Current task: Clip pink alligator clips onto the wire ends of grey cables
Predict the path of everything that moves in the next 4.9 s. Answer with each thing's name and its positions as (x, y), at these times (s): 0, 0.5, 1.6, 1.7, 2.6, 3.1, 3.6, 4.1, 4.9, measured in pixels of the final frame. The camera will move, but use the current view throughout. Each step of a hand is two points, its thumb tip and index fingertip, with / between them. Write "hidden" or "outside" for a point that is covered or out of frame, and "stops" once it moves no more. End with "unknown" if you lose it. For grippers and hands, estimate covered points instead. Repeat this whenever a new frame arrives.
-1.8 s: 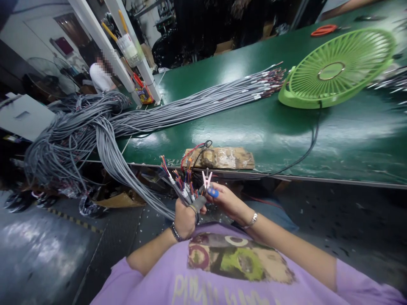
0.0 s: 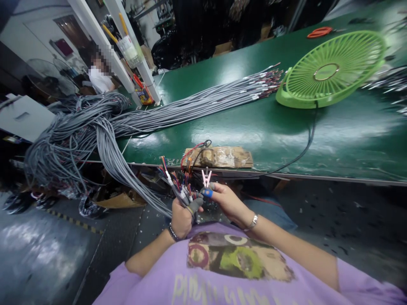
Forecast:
left hand: (204, 198)/(199, 197) (212, 204)/(205, 202) (207, 199)/(200, 203) (207, 199)/(200, 203) (204, 197)/(200, 205) (205, 196)/(202, 204) (210, 190)/(206, 197) (208, 194)/(205, 202) (202, 195)/(202, 196)
right hand: (201, 192)/(208, 196) (202, 194)/(207, 195) (203, 198)/(206, 195) (203, 199)/(204, 196) (202, 193)/(207, 196) (211, 174)/(207, 185) (208, 165)/(195, 179) (214, 166)/(203, 177) (223, 183)/(218, 185)

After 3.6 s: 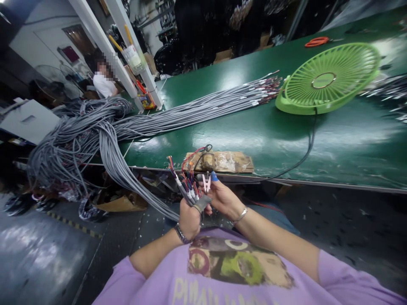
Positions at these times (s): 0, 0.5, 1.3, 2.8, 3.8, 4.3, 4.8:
left hand: (210, 194)/(206, 201) (209, 198)/(206, 207) (203, 199)/(203, 200) (215, 210)/(209, 212) (204, 202)/(203, 215) (210, 206)/(209, 219) (204, 201)/(206, 213)
right hand: (209, 169)/(196, 183) (215, 171)/(204, 181) (224, 187)/(218, 190) (204, 205)/(211, 205) (212, 198)/(210, 204) (203, 204)/(209, 206) (202, 201)/(208, 203)

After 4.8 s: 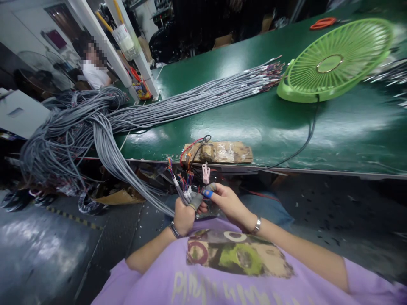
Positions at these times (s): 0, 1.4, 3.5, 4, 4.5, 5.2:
left hand: (202, 192)/(204, 204) (203, 195)/(199, 202) (211, 189)/(208, 200) (207, 187)/(205, 198) (209, 185)/(207, 196) (207, 191)/(207, 203)
right hand: (201, 192)/(207, 194) (211, 174)/(206, 187) unknown

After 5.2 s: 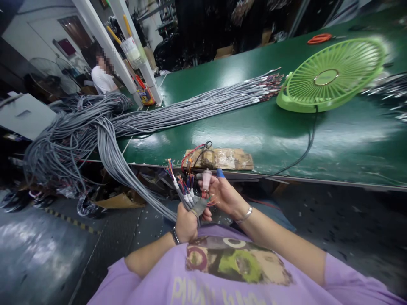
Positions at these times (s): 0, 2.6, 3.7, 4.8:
right hand: (211, 168)/(202, 177) (207, 171)/(198, 176) (208, 190)/(206, 196) unknown

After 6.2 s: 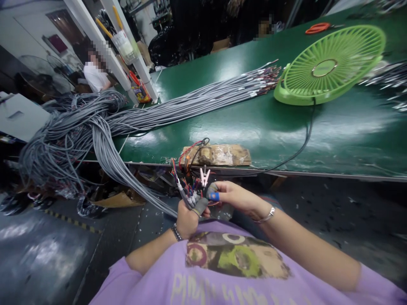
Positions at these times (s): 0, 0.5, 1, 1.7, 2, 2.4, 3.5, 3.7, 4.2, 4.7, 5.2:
left hand: (209, 198)/(207, 209) (201, 194)/(201, 205) (204, 190)/(203, 199) (207, 190)/(205, 198) (206, 193)/(205, 203) (202, 192)/(203, 204) (207, 189)/(205, 199) (206, 191)/(205, 201) (217, 202)/(211, 207) (204, 194)/(206, 203) (209, 189)/(207, 195)
right hand: (207, 197)/(212, 198) (203, 196)/(208, 197) (209, 170)/(205, 181) (208, 167)/(194, 176) (211, 166)/(203, 178) (206, 168)/(202, 177) (207, 167)/(193, 175) (211, 168)/(198, 180) (205, 196)/(207, 198) (209, 172)/(206, 183) (206, 170)/(200, 179)

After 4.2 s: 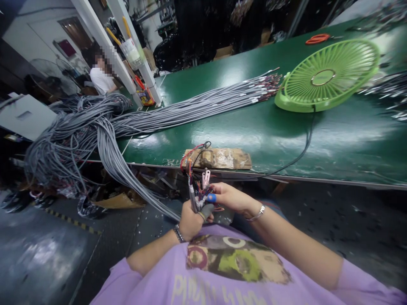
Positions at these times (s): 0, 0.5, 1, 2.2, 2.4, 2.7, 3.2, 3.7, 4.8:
bundle of grey cables with coloured wire ends: (195, 199) (185, 196) (189, 193) (191, 197) (186, 196) (179, 195) (182, 195) (178, 195) (185, 196)
left hand: (217, 204)/(211, 210) (205, 196)/(206, 206) (209, 191)/(208, 198) (210, 201)/(207, 206) (205, 198)/(204, 205) (196, 192)/(196, 199) (201, 195)/(199, 203) (196, 194)/(196, 200) (204, 198)/(203, 205)
right hand: (206, 198)/(207, 200) (210, 175)/(206, 185) (207, 172)/(201, 182) (205, 195)/(210, 200) (202, 193)/(207, 197) (199, 197)/(205, 198) (199, 191)/(204, 196) (201, 193)/(204, 197) (197, 195)/(202, 197)

